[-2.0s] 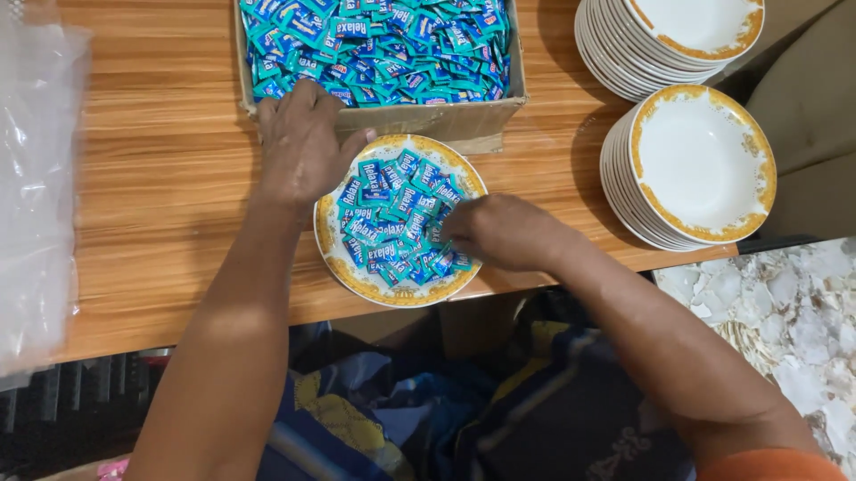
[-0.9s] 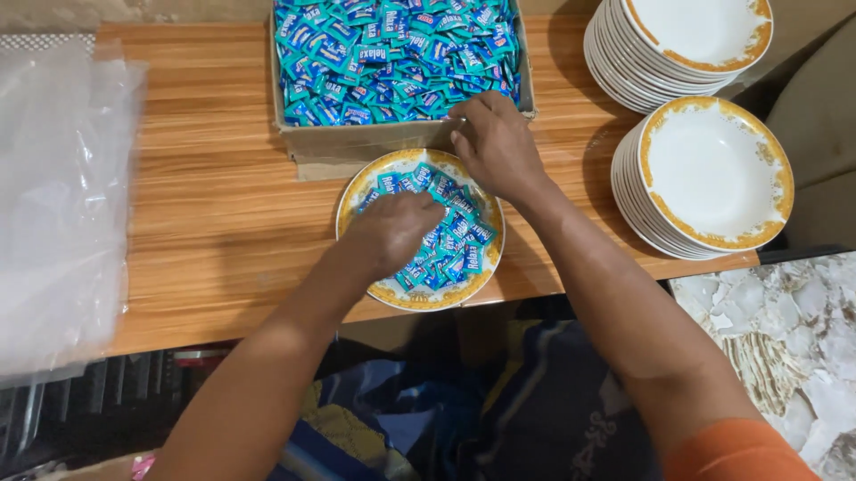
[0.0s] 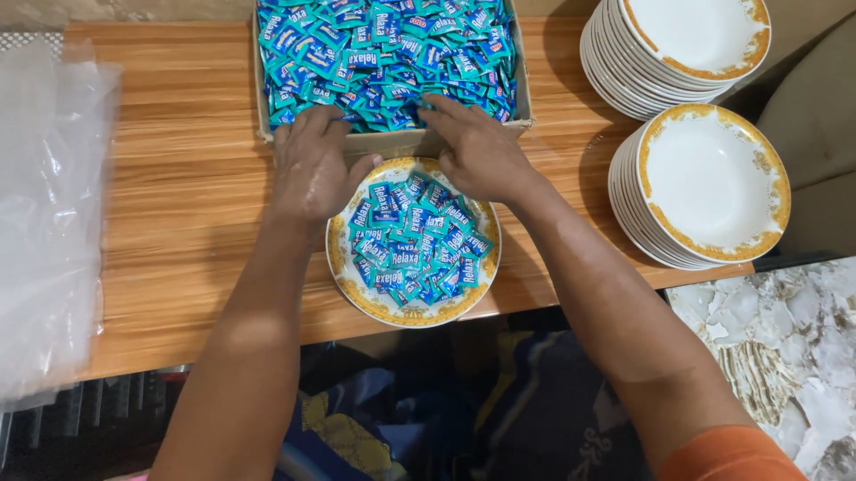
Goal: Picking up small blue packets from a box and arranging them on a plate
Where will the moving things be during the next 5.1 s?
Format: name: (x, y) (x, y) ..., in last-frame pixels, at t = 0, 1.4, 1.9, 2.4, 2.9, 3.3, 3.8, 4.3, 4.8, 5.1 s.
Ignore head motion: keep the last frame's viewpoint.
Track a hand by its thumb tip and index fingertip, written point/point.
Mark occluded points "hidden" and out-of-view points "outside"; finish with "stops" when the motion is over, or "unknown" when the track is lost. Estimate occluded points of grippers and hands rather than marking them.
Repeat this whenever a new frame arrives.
small blue candy packet: hidden hidden hidden hidden (354, 115) (359, 162) (387, 220) hidden hidden hidden
small blue candy packet: hidden hidden hidden hidden (483, 121) (454, 212) (457, 235) hidden hidden hidden
left hand: (375, 160)/(350, 137) (407, 201)/(396, 185) (361, 166)/(337, 160) (396, 157)/(379, 124) (365, 120)/(354, 111) (347, 170)/(348, 157) (373, 212)/(380, 209) (396, 243)/(394, 243) (357, 206)/(356, 179) (348, 203)/(348, 181)
right hand: (454, 153)/(425, 119) (488, 183)/(482, 172) (479, 149)/(485, 121) (454, 155)/(446, 124) (498, 120)/(482, 118) (468, 214)/(462, 206) (470, 233)/(463, 223) (484, 207)/(481, 197) (406, 281)/(384, 225) (395, 284)/(374, 229)

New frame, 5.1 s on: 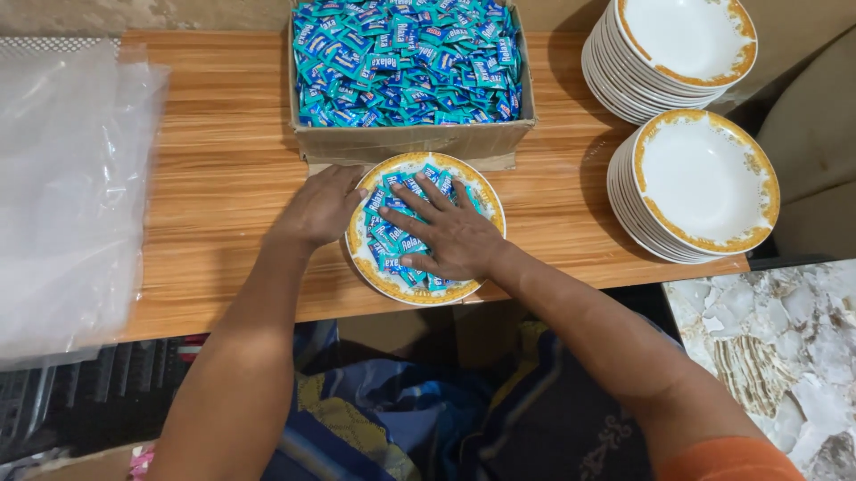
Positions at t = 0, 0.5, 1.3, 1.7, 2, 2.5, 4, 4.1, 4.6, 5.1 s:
clear plastic bag: (74, 207) (74, 207) (74, 207) (74, 207) (74, 207) (44, 191) (283, 134) (282, 137) (291, 147) (300, 171)
left hand: (363, 189)/(362, 171) (367, 192)/(366, 174) (204, 172)/(177, 150) (120, 226)/(88, 217) (165, 235)/(87, 208) (132, 204)/(135, 196) (302, 194)/(282, 192) (334, 191)/(301, 184) (339, 181)/(337, 176) (354, 206)/(352, 203)
right hand: (402, 261)/(385, 213) (400, 266)/(383, 215) (391, 231)/(379, 202) (314, 249)/(308, 236) (238, 247)/(230, 236) (242, 239)/(237, 238) (366, 207)/(379, 201) (354, 219)/(372, 218) (360, 199)/(371, 218) (508, 188)/(516, 172)

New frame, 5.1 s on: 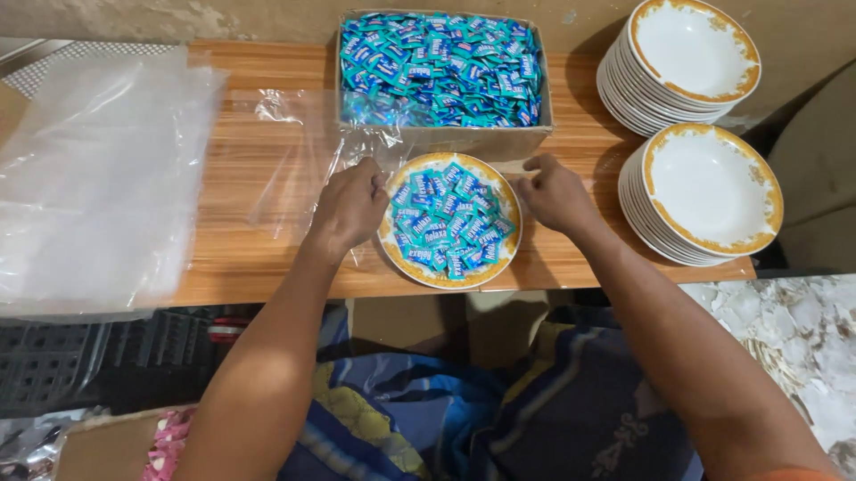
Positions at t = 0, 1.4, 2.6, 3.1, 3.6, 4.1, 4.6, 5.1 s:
gold-rimmed plate filled with blue packets: (449, 220) (529, 217) (468, 231) (451, 221) (441, 223) (427, 220) (415, 223) (397, 226)
clear plastic bag: (328, 167) (331, 179) (333, 196) (321, 183) (325, 185) (325, 186) (325, 202) (322, 229)
left hand: (380, 194)/(378, 191) (400, 203)/(413, 181) (435, 224)/(441, 206) (416, 235)/(416, 215) (395, 254)/(402, 237) (417, 267)/(421, 253) (429, 266)/(432, 253) (441, 250)/(434, 233)
right hand: (521, 184)/(529, 172) (587, 198)/(583, 195) (523, 211)/(521, 209) (512, 210)/(512, 208) (506, 213)/(506, 211) (493, 227)/(491, 223) (478, 243)/(477, 240) (469, 225)/(462, 227)

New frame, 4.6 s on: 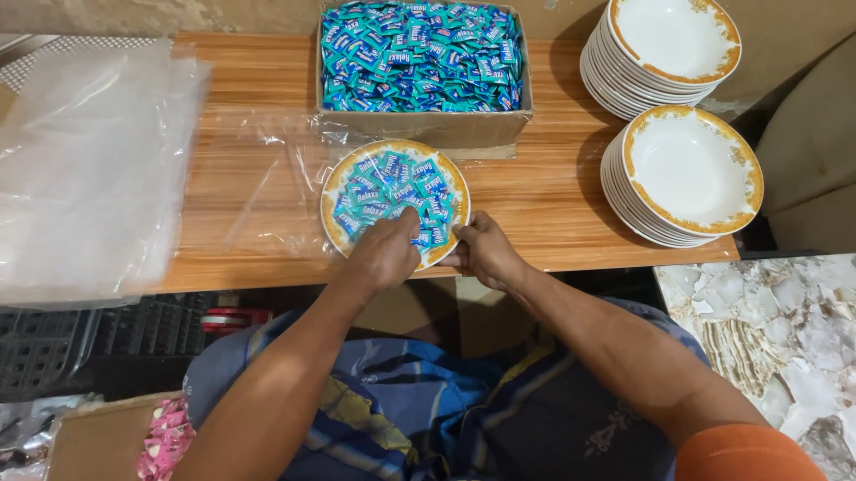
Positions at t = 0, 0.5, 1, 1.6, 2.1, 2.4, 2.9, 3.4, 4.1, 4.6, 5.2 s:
gold-rimmed plate filled with blue packets: (396, 206) (377, 208) (375, 206) (371, 210) (369, 211) (366, 216) (365, 212) (374, 205) (361, 204) stops
clear plastic bag: (308, 184) (305, 210) (310, 208) (304, 201) (308, 204) (309, 208) (338, 198) (349, 199) (343, 199) (337, 211) (342, 209)
left hand: (408, 247)/(411, 235) (420, 232)/(414, 216) (408, 193)/(404, 186) (412, 186)/(414, 194) (428, 190)/(413, 173) (399, 168)/(405, 166) (441, 177)/(446, 180) (448, 247)/(426, 216) (437, 229)/(441, 232) (428, 210)/(430, 211) (427, 214)/(435, 210)
right hand: (459, 227)/(460, 225) (449, 208)/(444, 211) (446, 208)/(438, 207) (440, 216)/(436, 210) (438, 218)/(433, 206) (437, 221)/(432, 208) (438, 216)/(430, 203) (447, 212)/(444, 205) (427, 230)/(426, 226) (455, 189)/(440, 204) (446, 182)/(461, 156)

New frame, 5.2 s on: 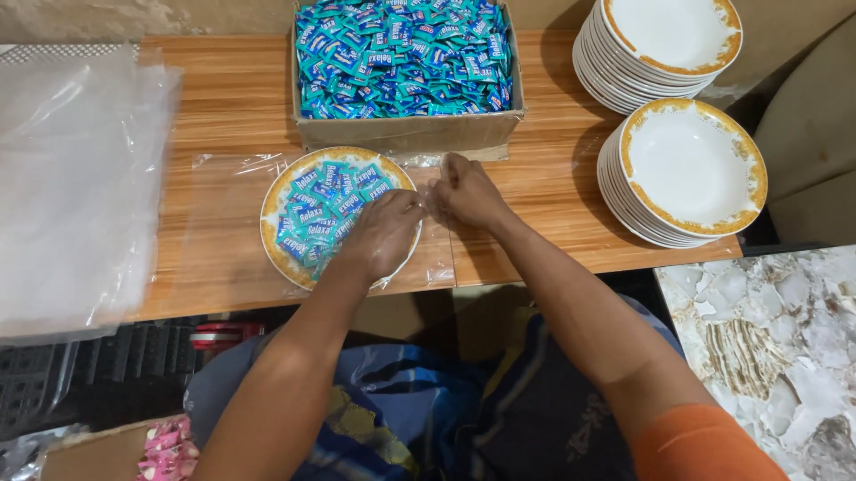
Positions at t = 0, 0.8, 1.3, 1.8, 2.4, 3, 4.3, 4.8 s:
gold-rimmed plate filled with blue packets: (341, 219) (341, 219) (341, 219) (347, 216) (344, 218) (348, 248) (378, 234) (374, 236)
clear plastic bag: (324, 223) (330, 223) (329, 222) (378, 218) (380, 219) (387, 240) (412, 231) (407, 233)
left hand: (414, 225)/(423, 220) (414, 220)/(419, 219) (413, 199)/(422, 217) (423, 212)/(429, 233) (416, 210)/(433, 223) (408, 217)/(430, 233) (338, 171)/(344, 166) (314, 175)/(286, 177)
right hand: (433, 189)/(448, 160) (427, 193)/(424, 196) (436, 184)/(432, 193) (498, 162)/(496, 179) (489, 222)/(495, 230) (522, 221)/(525, 228) (483, 224)/(468, 229) (439, 205)/(441, 179)

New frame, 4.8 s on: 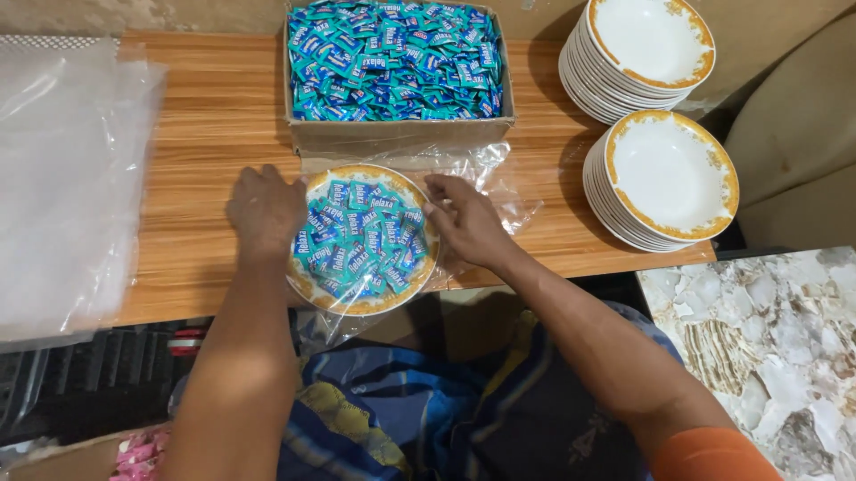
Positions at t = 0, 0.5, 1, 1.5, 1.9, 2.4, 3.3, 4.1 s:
gold-rimmed plate filled with blue packets: (362, 239) (358, 240) (386, 202) (397, 180) (407, 157) (422, 141) (630, 186) (721, 312)
clear plastic bag: (395, 237) (384, 240) (400, 207) (406, 188) (411, 169) (427, 157) (630, 201) (716, 317)
left hand: (300, 178)/(271, 180) (287, 210)/(286, 217) (321, 172)/(320, 159) (322, 146)/(323, 134) (316, 146)/(318, 137) (340, 143)/(338, 131) (563, 176)/(584, 171) (659, 284)/(651, 265)
right hand: (426, 209)/(429, 183) (426, 217)/(427, 211) (460, 184)/(463, 182) (503, 134)/(478, 102) (537, 147)/(452, 127) (525, 139)/(470, 133) (721, 213)/(676, 207) (793, 347)/(785, 336)

